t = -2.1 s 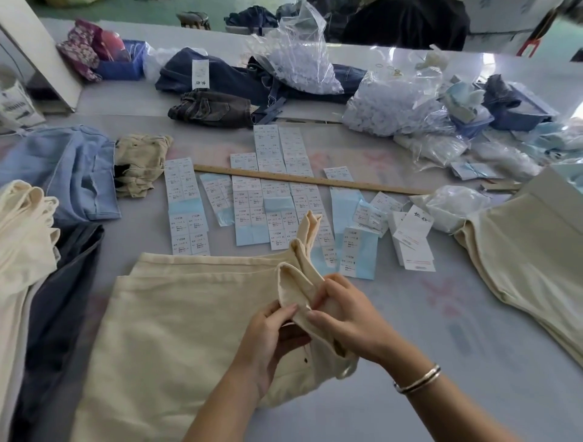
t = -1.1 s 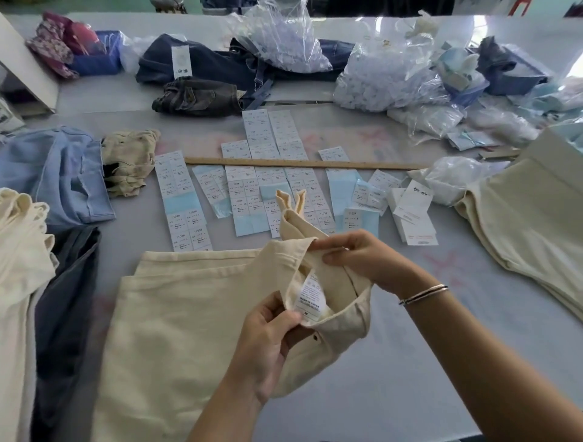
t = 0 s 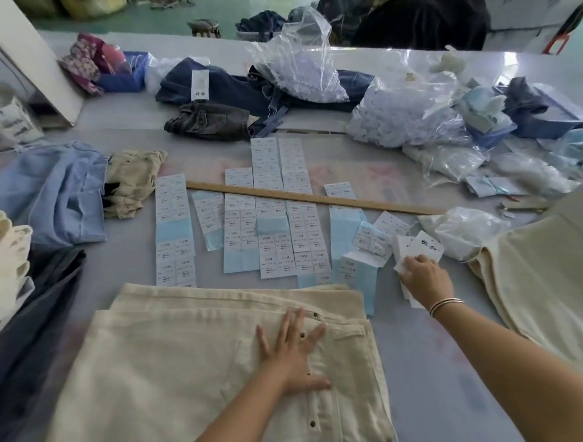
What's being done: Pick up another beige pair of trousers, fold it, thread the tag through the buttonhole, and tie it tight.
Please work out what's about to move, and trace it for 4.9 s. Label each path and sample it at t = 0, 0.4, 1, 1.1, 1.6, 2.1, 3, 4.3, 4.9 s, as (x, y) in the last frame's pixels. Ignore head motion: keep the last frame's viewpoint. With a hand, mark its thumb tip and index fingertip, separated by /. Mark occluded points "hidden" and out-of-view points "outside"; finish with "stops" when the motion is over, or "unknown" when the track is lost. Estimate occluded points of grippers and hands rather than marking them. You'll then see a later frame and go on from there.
white hang tag: (419, 252) (413, 268) (324, 295) (330, 287) (333, 288) (341, 303) (335, 271) (314, 299) (321, 299)
blue sticker sheet: (363, 264) (363, 264) (365, 255) (364, 252) (348, 237) (346, 240) (351, 237) stops
small plastic bag of tag strings: (465, 231) (465, 231) (465, 231) (465, 231) (465, 231) (465, 231) (465, 231) (465, 231) (447, 233)
stack of white hang tags: (410, 278) (410, 278) (410, 278) (410, 278) (410, 278) (410, 278) (410, 278) (410, 278) (410, 247)
left hand: (328, 382)/(323, 323) (328, 333)/(324, 313) (322, 293)/(324, 300) (327, 289)/(329, 294) (335, 285)/(334, 275) (342, 298)/(344, 289) (335, 267)/(340, 261) (314, 285)/(329, 287) (321, 290)/(330, 292)
right hand: (405, 270)/(410, 269) (416, 245)/(417, 248) (361, 253)/(369, 246) (350, 260)/(354, 257) (348, 243)/(340, 237) (344, 253)/(340, 237) (383, 195)/(378, 194) (428, 252)/(424, 248) (432, 238)/(429, 238)

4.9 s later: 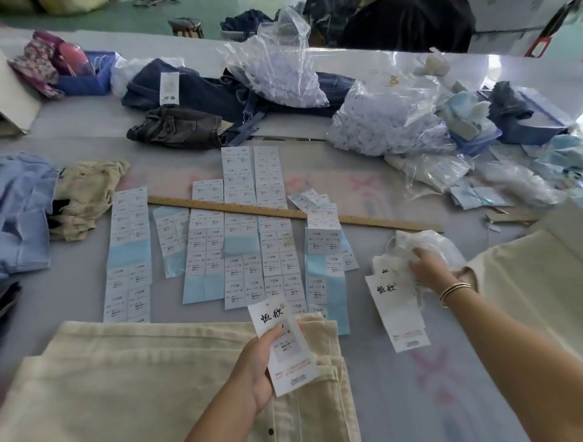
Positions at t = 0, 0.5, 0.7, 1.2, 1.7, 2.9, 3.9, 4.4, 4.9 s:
white hang tag: (283, 344) (287, 352) (289, 342) (279, 324) (235, 394) outside outside outside outside
small plastic bag of tag strings: (430, 253) (418, 254) (419, 265) stops
stack of white hang tags: (390, 270) (373, 275) stops
left hand: (286, 328)/(298, 329) (289, 336)/(301, 336) (290, 325)/(300, 325) (285, 305)/(298, 301) (249, 329)/(263, 337) (298, 395)/(301, 415) (311, 409)/(319, 423) (313, 413)/(322, 429) (312, 422)/(332, 422)
right hand: (413, 259)/(412, 258) (420, 244)/(419, 250) (421, 218)/(419, 226) (302, 278)/(299, 293) (270, 320)/(260, 338) (316, 362)/(312, 377) (315, 406)/(309, 413) (337, 397)/(326, 381) (331, 416)/(317, 375)

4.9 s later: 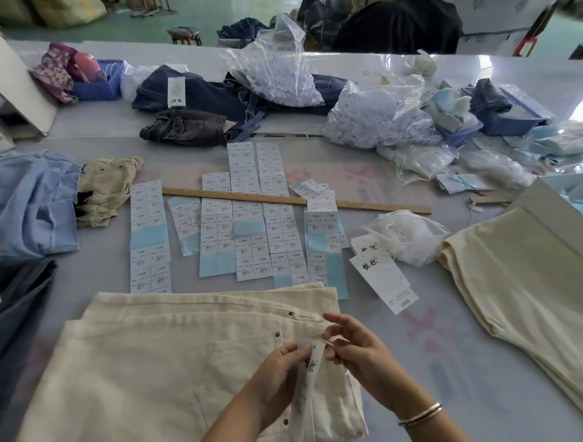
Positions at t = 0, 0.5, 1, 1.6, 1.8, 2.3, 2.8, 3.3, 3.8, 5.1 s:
white hang tag: (305, 387) (297, 390) (297, 393) (298, 396) (306, 396) (300, 398) (289, 381) (284, 383) (288, 386) (323, 388)
left hand: (317, 353)/(334, 353) (306, 349)/(319, 351) (304, 348)/(320, 349) (300, 350)/(318, 352) (302, 353)/(319, 354) (299, 353)/(313, 356) (297, 335)/(306, 339) (303, 338)/(305, 341) (305, 339)/(301, 342) (315, 330)/(314, 330)
right hand: (333, 354)/(320, 321) (323, 350)/(310, 343) (325, 347)/(313, 337) (317, 348)/(309, 334) (323, 344)/(309, 329) (309, 355)/(304, 357) (310, 334)/(313, 345) (310, 340)/(308, 350) (305, 348)/(296, 350) (317, 328)/(314, 340)

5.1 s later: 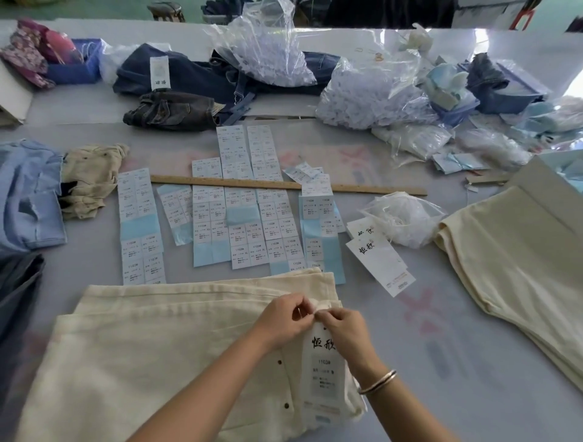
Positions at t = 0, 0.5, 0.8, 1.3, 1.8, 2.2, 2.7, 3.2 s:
white hang tag: (322, 372) (314, 381) (310, 372) (288, 337) (282, 339) (293, 357) (293, 367) (297, 366)
left hand: (313, 315)/(312, 315) (307, 314)/(312, 308) (303, 310)/(300, 315) (301, 286)/(306, 288) (298, 274)/(301, 266) (310, 293)/(313, 286) (318, 301)/(316, 288) (317, 302)/(313, 287)
right hand: (315, 313)/(312, 326) (309, 319)/(295, 321) (314, 320)/(302, 327) (344, 314)/(324, 304) (337, 296)/(326, 285) (332, 294)/(322, 292) (327, 298)/(311, 294) (324, 299)/(308, 295)

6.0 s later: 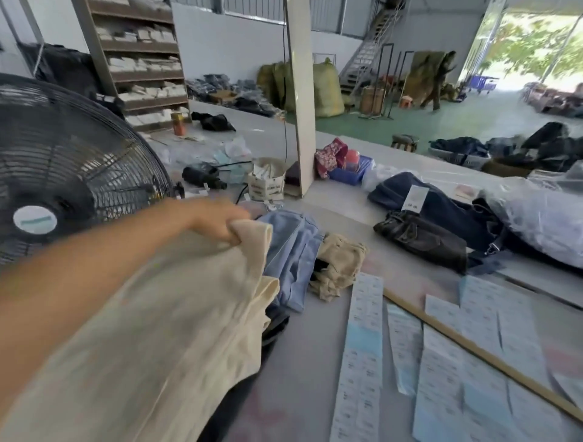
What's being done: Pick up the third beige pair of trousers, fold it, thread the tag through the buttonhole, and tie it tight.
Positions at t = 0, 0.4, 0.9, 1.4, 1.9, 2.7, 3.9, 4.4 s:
beige trousers: (155, 342) (213, 402) outside outside outside outside outside outside

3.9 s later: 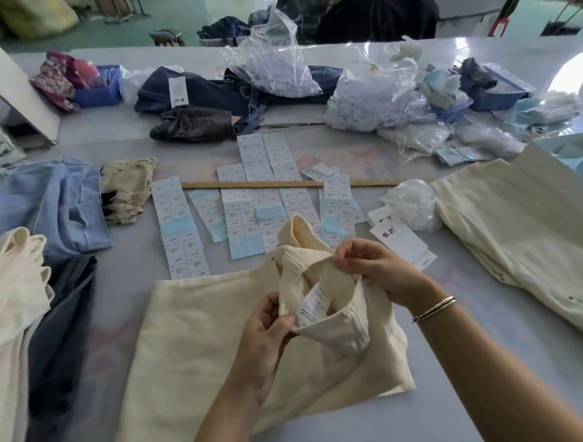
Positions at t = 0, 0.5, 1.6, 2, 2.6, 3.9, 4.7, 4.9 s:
beige trousers: (260, 346) (270, 329) stops
white hang tag: (403, 243) (403, 243) (399, 239) (393, 237) (346, 244) (333, 245) (344, 243) (340, 239)
blue sticker sheet: (337, 210) (337, 210) (337, 210) (337, 210) (337, 210) (349, 205) (352, 199) (352, 199)
left hand: (298, 318)/(302, 304) (326, 327)/(319, 288) (322, 335)/(317, 293) (373, 282)/(367, 261) (333, 235)/(340, 240) (333, 236)/(338, 244) (340, 238)/(356, 234) (335, 234)/(346, 229)
right hand: (333, 265)/(339, 263) (413, 265)/(406, 257) (403, 244)/(399, 246) (394, 241)/(395, 245) (357, 228)/(353, 228) (368, 181)/(366, 182) (360, 282)/(339, 248) (386, 266)/(377, 264)

